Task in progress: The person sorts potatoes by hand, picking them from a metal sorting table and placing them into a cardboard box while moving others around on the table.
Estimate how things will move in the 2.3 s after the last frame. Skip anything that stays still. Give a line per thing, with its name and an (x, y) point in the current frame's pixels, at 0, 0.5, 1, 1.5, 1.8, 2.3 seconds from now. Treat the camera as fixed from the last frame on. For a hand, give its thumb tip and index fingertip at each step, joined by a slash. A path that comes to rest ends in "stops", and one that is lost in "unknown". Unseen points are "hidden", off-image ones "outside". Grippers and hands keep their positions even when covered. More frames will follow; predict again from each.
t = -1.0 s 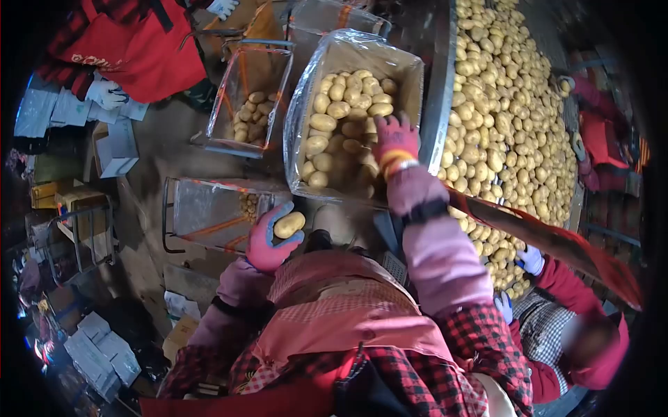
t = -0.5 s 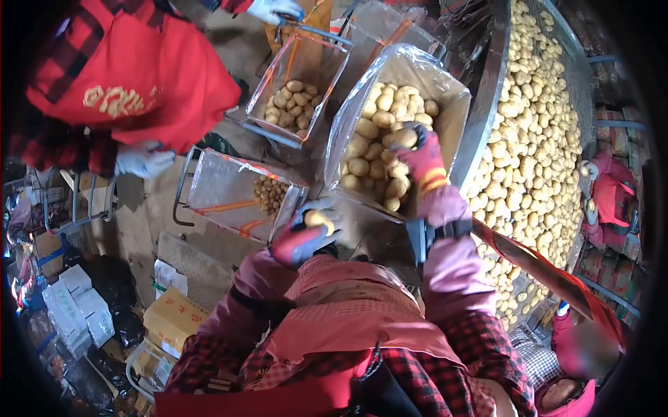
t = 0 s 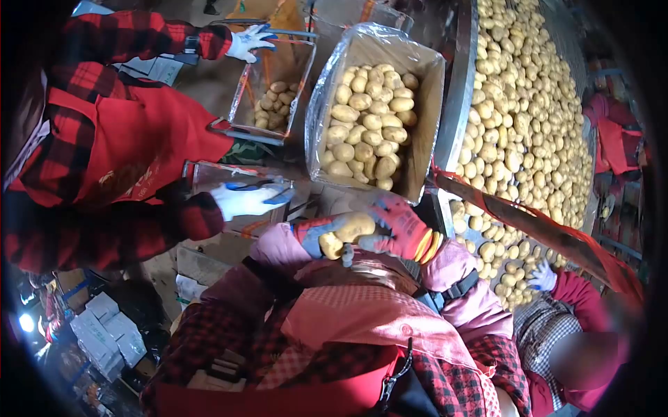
smooth oblong yellow potato: (331, 245) (337, 251) (403, 281) (451, 291) (472, 310) (471, 291)
larger blemished yellow potato: (355, 226) (363, 234) (430, 266) (473, 275) (473, 290) (474, 276)
left hand: (345, 218)/(377, 230) (349, 227)/(369, 215) (426, 263)/(434, 245) (471, 262)/(480, 258) (464, 296)/(475, 269) (415, 275)/(417, 258)
right hand: (370, 248)/(362, 203) (400, 262)/(401, 232) (467, 248)/(483, 227) (505, 269)/(489, 249) (482, 301)/(471, 283) (487, 278)/(478, 263)

